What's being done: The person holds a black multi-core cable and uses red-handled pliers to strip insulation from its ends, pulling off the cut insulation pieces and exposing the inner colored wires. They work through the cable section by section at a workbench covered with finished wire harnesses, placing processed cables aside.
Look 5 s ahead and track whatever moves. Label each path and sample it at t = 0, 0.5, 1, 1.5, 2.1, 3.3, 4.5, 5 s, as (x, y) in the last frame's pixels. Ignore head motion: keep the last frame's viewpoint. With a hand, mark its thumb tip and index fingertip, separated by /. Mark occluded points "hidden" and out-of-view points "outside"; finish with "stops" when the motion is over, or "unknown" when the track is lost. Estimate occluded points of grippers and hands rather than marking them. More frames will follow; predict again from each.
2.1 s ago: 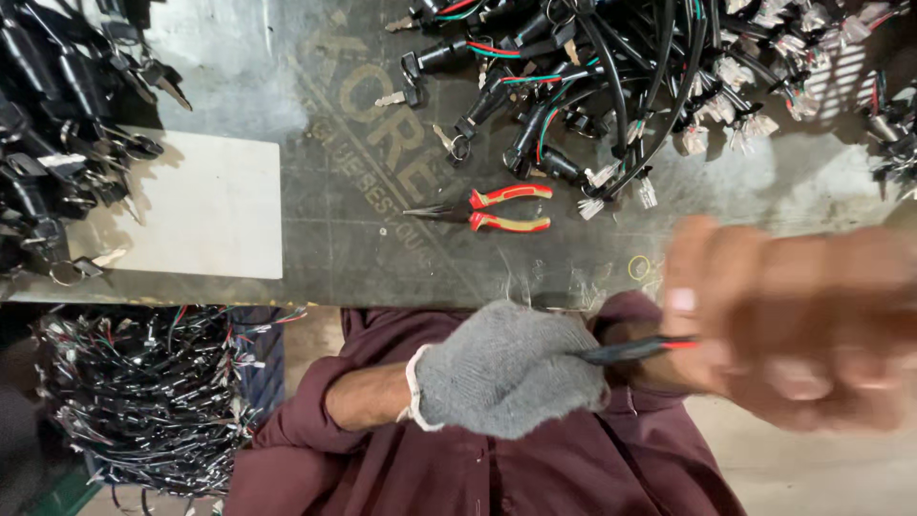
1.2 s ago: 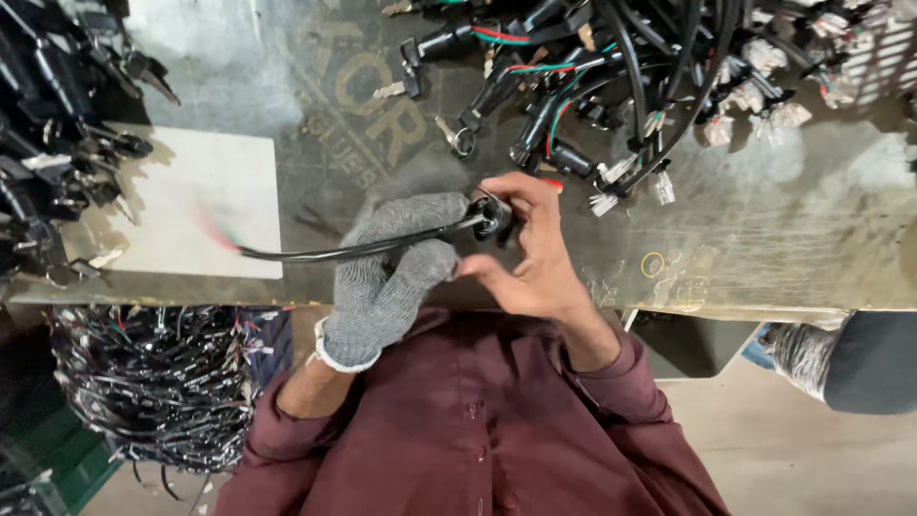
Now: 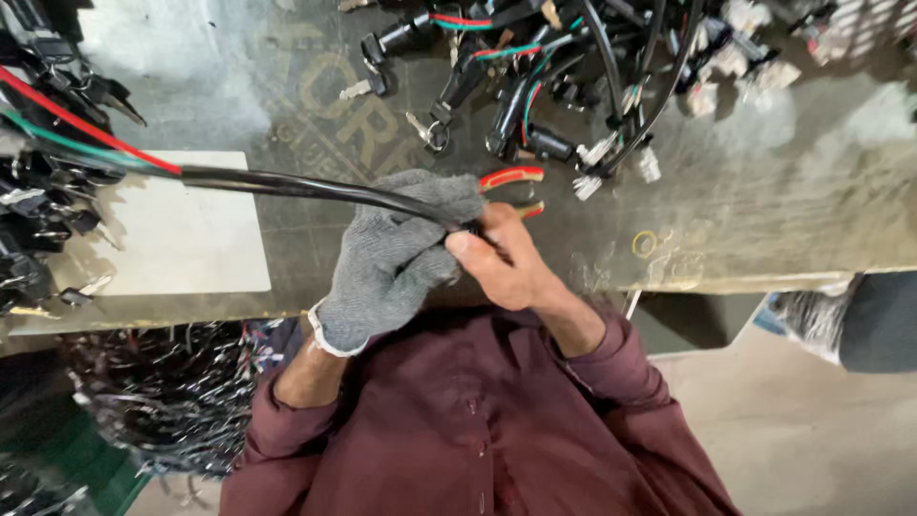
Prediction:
red-handled pliers: (499, 189) (499, 189) (462, 202) (476, 243) (477, 235) (478, 252) (466, 211) (466, 211)
black cable with key switch: (308, 188) (336, 146) (364, 90) (484, 118) (475, 123) (491, 141) hidden hidden
black cable with key switch: hidden hidden hidden hidden hidden hidden (482, 182) (428, 266)
left hand: (459, 265)/(463, 221) (439, 253)/(450, 242) (396, 221)/(409, 185) (430, 284)/(411, 251) (448, 307)/(422, 224) (457, 303)/(432, 217) (438, 225)/(420, 146) (412, 357)/(433, 332)
right hand: (459, 249)/(429, 211) (453, 267)/(428, 245) (457, 233)/(482, 175) (454, 244)/(452, 218) (439, 233)/(463, 207) (449, 250)/(468, 217) (507, 171)/(497, 157) (476, 199)/(439, 188)

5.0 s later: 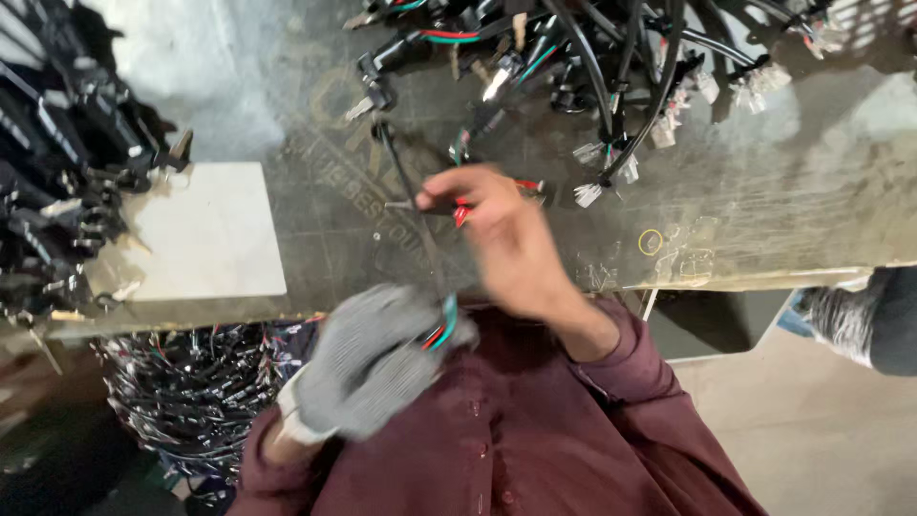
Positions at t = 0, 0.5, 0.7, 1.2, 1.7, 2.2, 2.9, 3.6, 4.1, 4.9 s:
black cable with key switch: (433, 265) (400, 307) (383, 287) (579, 371) (426, 124) (255, 247) (282, 198) (335, 146) (304, 329) (337, 125)
black cable with key switch: (494, 115) (494, 115) (494, 115) (494, 115) (494, 115) (494, 115) (494, 115) (494, 115) (494, 115) (513, 62)
left hand: (419, 354)/(438, 330) (430, 256)/(452, 221) (322, 302)/(375, 257) (549, 400)/(556, 364) (408, 242)/(442, 219) (430, 268)/(400, 235) (452, 258)/(424, 203) (467, 259)/(439, 207) (446, 337)/(455, 293) (376, 239)/(378, 202)
right hand: (477, 198)/(443, 190) (407, 338)/(396, 312) (421, 297)/(445, 288) (886, 333)/(685, 337) (522, 165)/(491, 143) (462, 253)/(441, 209) (481, 259)/(461, 213) (474, 252)/(461, 238) (463, 319)/(457, 307) (473, 233)/(497, 160)

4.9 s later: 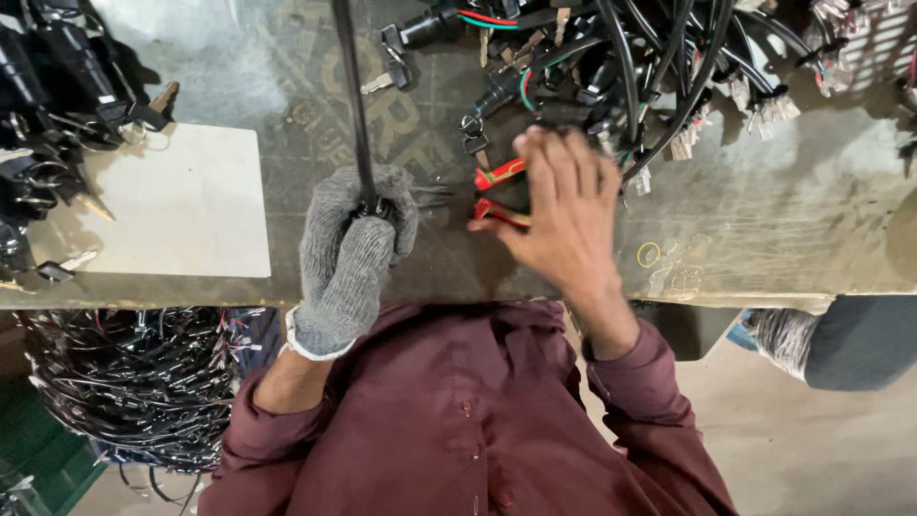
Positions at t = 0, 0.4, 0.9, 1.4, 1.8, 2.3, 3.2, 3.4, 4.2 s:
red-handled pliers: (487, 195) (568, 198) (501, 241) (495, 238) (504, 249) (488, 245) (483, 210) stops
black cable with key switch: (355, 100) (528, 125) (565, 161) (571, 151) (579, 149) (595, 217) hidden hidden hidden
black cable with key switch: (552, 60) (546, 64) (546, 64) (546, 64) (546, 64) (546, 64) (562, 58) (556, 153) (422, 318)
left hand: (384, 229)/(390, 189) (462, 281)/(458, 208) (473, 293)/(448, 188) (476, 283)/(446, 208) (434, 276)/(445, 213) (480, 326)/(486, 229) (387, 206)/(362, 158) (498, 262)/(494, 157) (380, 320)/(425, 313)
right hand: (474, 231)/(510, 158) (513, 216)/(522, 193) (468, 227)/(498, 213) (462, 239)/(486, 217) (482, 258)/(508, 228) (450, 242)/(478, 228) (498, 125)/(525, 99) (520, 262)/(514, 215) (429, 344)/(432, 314)

